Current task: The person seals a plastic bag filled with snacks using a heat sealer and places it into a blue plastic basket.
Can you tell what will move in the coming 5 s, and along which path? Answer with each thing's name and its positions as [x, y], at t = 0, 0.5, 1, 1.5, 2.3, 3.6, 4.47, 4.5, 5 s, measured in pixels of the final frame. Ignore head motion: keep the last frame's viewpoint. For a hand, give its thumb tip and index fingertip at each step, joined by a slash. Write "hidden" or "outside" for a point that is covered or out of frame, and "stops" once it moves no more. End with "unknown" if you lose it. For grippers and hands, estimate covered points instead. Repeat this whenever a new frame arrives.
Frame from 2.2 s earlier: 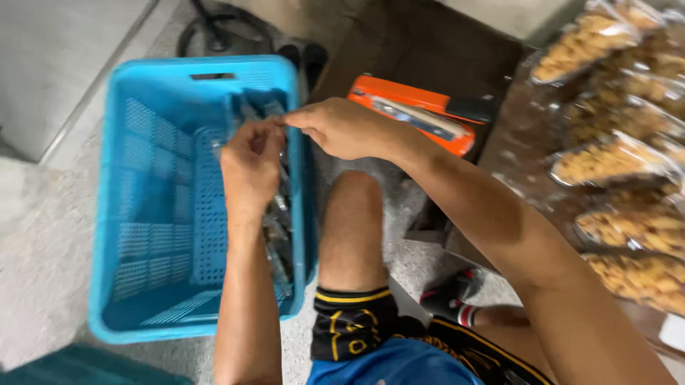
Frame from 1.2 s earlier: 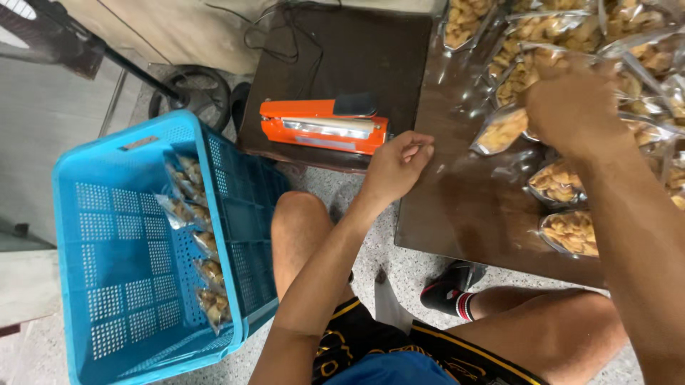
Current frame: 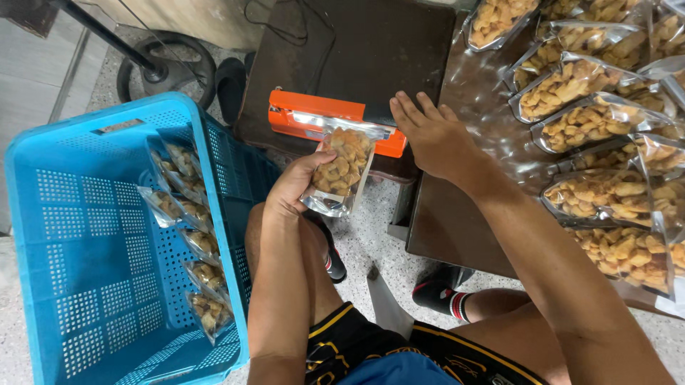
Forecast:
clear snack bag: [340, 169] [343, 166] [342, 166] [343, 168] [351, 212] [145, 207] [162, 200] stops
clear snack bag: [591, 122] [591, 122] [591, 122] [591, 122] [591, 122] [591, 122] [591, 122] [591, 122] [567, 121]
left hand: [332, 154]/[345, 141] [333, 155]/[346, 157] [333, 154]/[346, 158] [335, 155]/[346, 157] [338, 237]/[348, 178] [180, 208]/[179, 212] [262, 166]/[263, 160] [283, 163]/[283, 156] [441, 176]/[433, 153]
right hand: [419, 131]/[396, 99] [419, 140]/[397, 103] [421, 141]/[396, 102] [422, 141]/[396, 101] [394, 154]/[383, 139] [132, 195]/[100, 202] [408, 114]/[407, 108] [441, 98]/[442, 96] [592, 115]/[597, 115]

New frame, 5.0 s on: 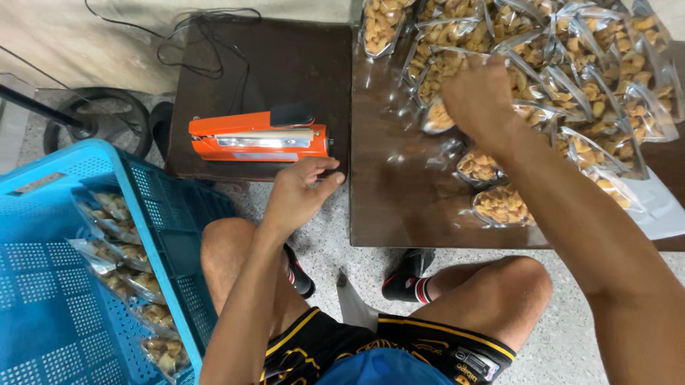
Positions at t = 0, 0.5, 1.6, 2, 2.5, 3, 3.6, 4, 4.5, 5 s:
clear snack bag: [444, 110] [326, 184] [261, 185] [260, 185] [262, 185] [274, 192] [110, 298] outside [121, 340] [119, 323]
left hand: [342, 179]/[334, 160] [322, 208]/[317, 177] [249, 181]/[263, 175] [249, 182]/[264, 176] [250, 183]/[264, 177] [263, 197]/[273, 187] [120, 329]/[103, 276] outside [91, 326]/[92, 324] [91, 329]/[86, 314]
right hand: [461, 101]/[467, 101] [341, 141]/[346, 140] [329, 141]/[309, 112] [329, 143]/[310, 115] [331, 144]/[310, 116] [346, 140]/[314, 99] [140, 227]/[126, 213] outside [114, 324]/[114, 323] [119, 330]/[108, 328]

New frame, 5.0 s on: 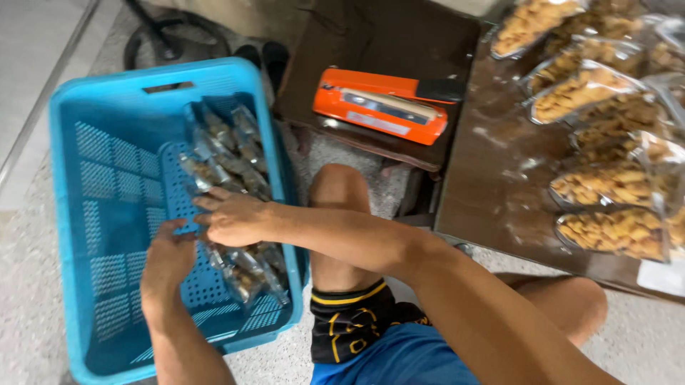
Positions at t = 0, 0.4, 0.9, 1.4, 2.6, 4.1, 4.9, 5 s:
clear snack bag: [605, 184] [605, 184] [592, 183] [472, 175] [396, 145] [402, 164] [170, 304] [155, 311]
left hand: [189, 235]/[182, 220] [372, 167]/[368, 162] [512, 180]/[499, 172] [469, 193]/[465, 167] [393, 126]/[393, 128] [387, 161]/[393, 169] [89, 308]/[76, 276] [88, 270]/[93, 252]
right hand: [218, 244]/[206, 239] [414, 169]/[414, 164] [617, 159]/[617, 153] [523, 137]/[518, 137] [473, 128]/[460, 94] [484, 120]/[478, 72] [182, 250]/[139, 277] [177, 267]/[134, 297]

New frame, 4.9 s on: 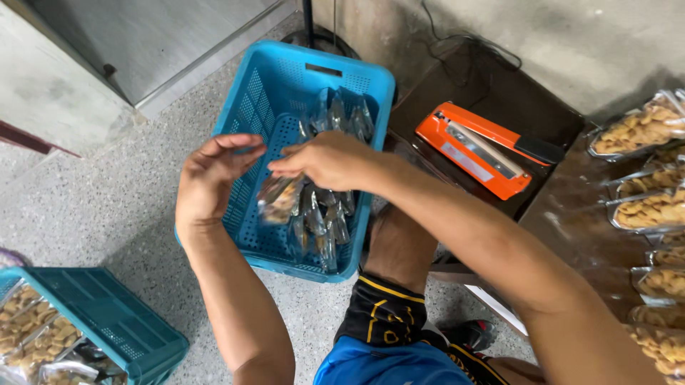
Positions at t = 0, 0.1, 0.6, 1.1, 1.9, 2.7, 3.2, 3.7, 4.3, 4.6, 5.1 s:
orange heat sealer: [478, 150] [478, 150] [478, 150] [478, 150] [478, 150] [493, 153] [482, 152] [485, 151] [494, 149] [479, 145] [479, 145]
clear snack bag: [281, 197] [261, 200] [283, 200] [316, 201] stops
clear snack bag: [649, 211] [649, 211] [649, 211] [649, 211] [640, 231] [481, 196] [461, 182] [462, 183] [467, 181] [482, 196] [493, 217]
left hand: [240, 164]/[247, 138] [236, 145]/[244, 136] [289, 159]/[285, 184] [364, 152]/[356, 152] [548, 229]/[541, 221] [495, 190]/[500, 187] [473, 169]/[479, 173] [476, 168]/[478, 174] [475, 169]/[479, 174] [481, 190]/[482, 195] [472, 225]/[483, 215]
right hand: [306, 166]/[271, 167] [288, 179]/[251, 182] [285, 207]/[285, 204] [368, 189]/[354, 183] outside [573, 197]/[580, 155] [554, 200]/[555, 162] [553, 201]/[549, 164] [555, 200]/[553, 162] [566, 203]/[571, 156] [563, 169]/[542, 166]

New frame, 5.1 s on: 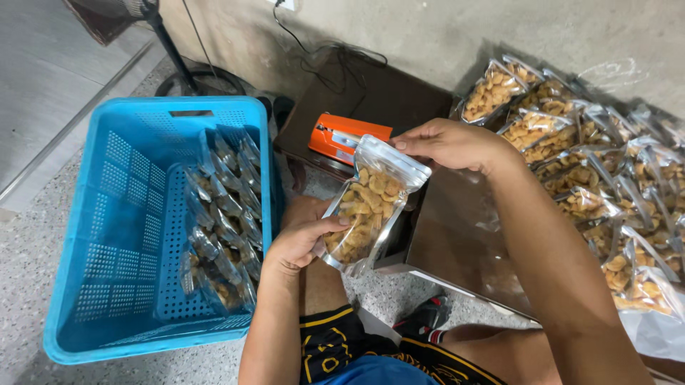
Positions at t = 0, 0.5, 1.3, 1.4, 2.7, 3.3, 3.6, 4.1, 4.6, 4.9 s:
clear snack bag: [370, 205] [314, 208] [159, 282] [171, 291] [185, 263] stops
clear snack bag: [567, 180] hidden hidden hidden [547, 189] [441, 195] [394, 190] [372, 184] [359, 164] [365, 167]
left hand: [345, 222]/[358, 207] [294, 237]/[304, 206] [71, 192]/[87, 185] [89, 196]/[103, 189] [401, 202]/[403, 206] [422, 218]/[414, 169] [410, 205]/[407, 191] [389, 184]/[387, 197] [369, 165]/[372, 174] [373, 169]/[375, 179]
right hand: [398, 147]/[389, 148] [345, 140]/[339, 142] [147, 271]/[141, 274] [159, 284]/[157, 279] [554, 176]/[558, 170] [477, 180]/[474, 179] [429, 161]/[428, 159] [418, 136]/[410, 105] [414, 145]/[407, 118] [411, 142]/[406, 116]

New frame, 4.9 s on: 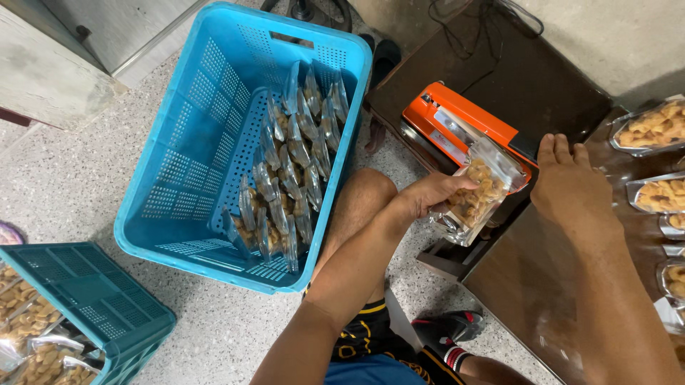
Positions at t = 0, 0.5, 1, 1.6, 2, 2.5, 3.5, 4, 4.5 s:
clear snack bag: [478, 190] [463, 183] [467, 180] [463, 181] [463, 179] [463, 182] [488, 225] [424, 137] [253, 87]
left hand: [477, 184]/[470, 192] [462, 168]/[467, 172] [466, 163]/[468, 172] [465, 164]/[466, 172] [464, 164]/[466, 169] [465, 165]/[469, 170] [481, 234]/[495, 212] [402, 174]/[407, 116] [249, 100]/[239, 69]
right hand: [545, 172]/[552, 136] [552, 184]/[554, 141] [551, 191]/[550, 149] [546, 203]/[541, 155] [549, 207]/[540, 156] [543, 204]/[541, 156] [562, 217]/[565, 189] [485, 124]/[489, 125] [266, 73]/[242, 69]

